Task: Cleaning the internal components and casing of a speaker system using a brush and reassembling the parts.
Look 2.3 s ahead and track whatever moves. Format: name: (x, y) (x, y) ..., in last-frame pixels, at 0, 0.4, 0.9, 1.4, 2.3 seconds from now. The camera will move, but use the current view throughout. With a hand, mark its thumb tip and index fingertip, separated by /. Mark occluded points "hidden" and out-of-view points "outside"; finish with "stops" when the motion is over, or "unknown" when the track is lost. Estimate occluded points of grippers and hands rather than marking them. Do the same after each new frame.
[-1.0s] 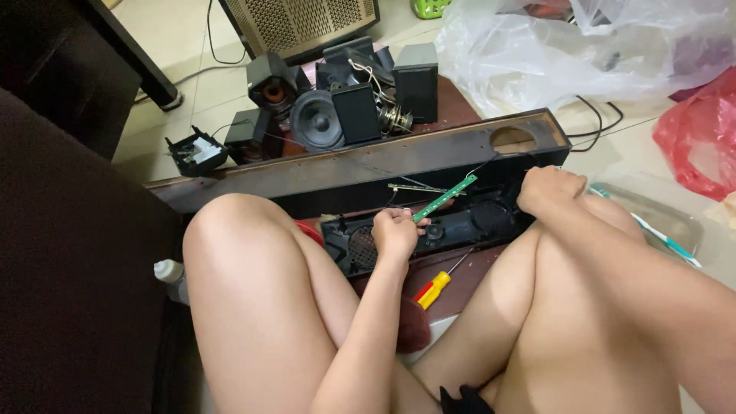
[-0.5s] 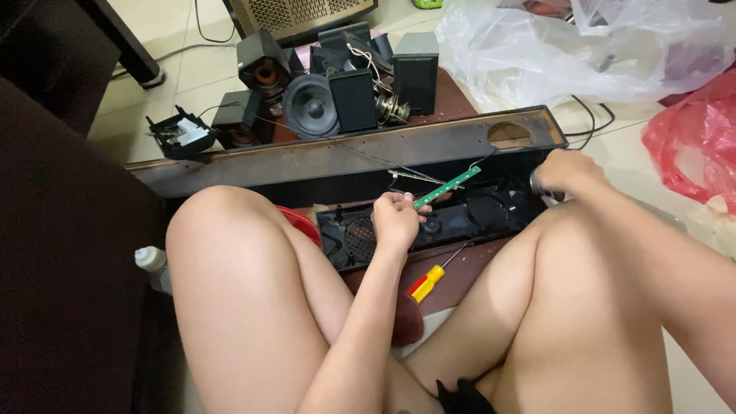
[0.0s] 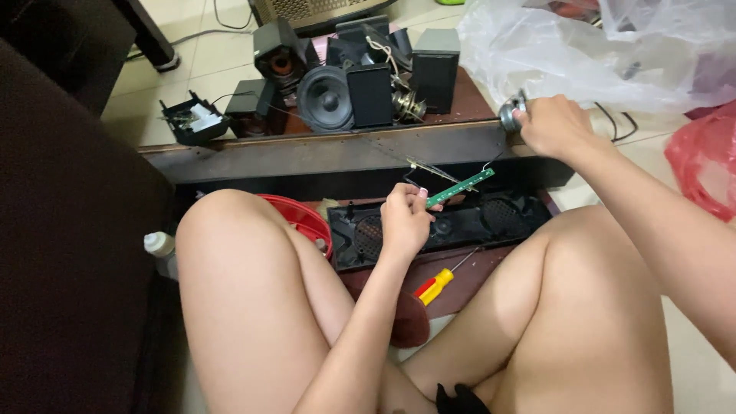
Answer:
green circuit board strip with wires: (459, 187) (459, 194) (479, 192) (497, 195) (531, 133)
small round speaker driver: (512, 114) (484, 128) (491, 132) stops
black plastic speaker grille panel: (443, 227) (443, 227) (443, 227) (435, 222) (423, 203)
left hand: (423, 193)/(423, 195) (425, 202)/(423, 203) (440, 219)/(436, 215) (340, 228)/(325, 243) (308, 227)/(317, 232)
right hand: (522, 115)/(534, 123) (495, 146)/(518, 125) (485, 173)/(479, 183) (506, 177)/(493, 185) (547, 118)/(541, 124)

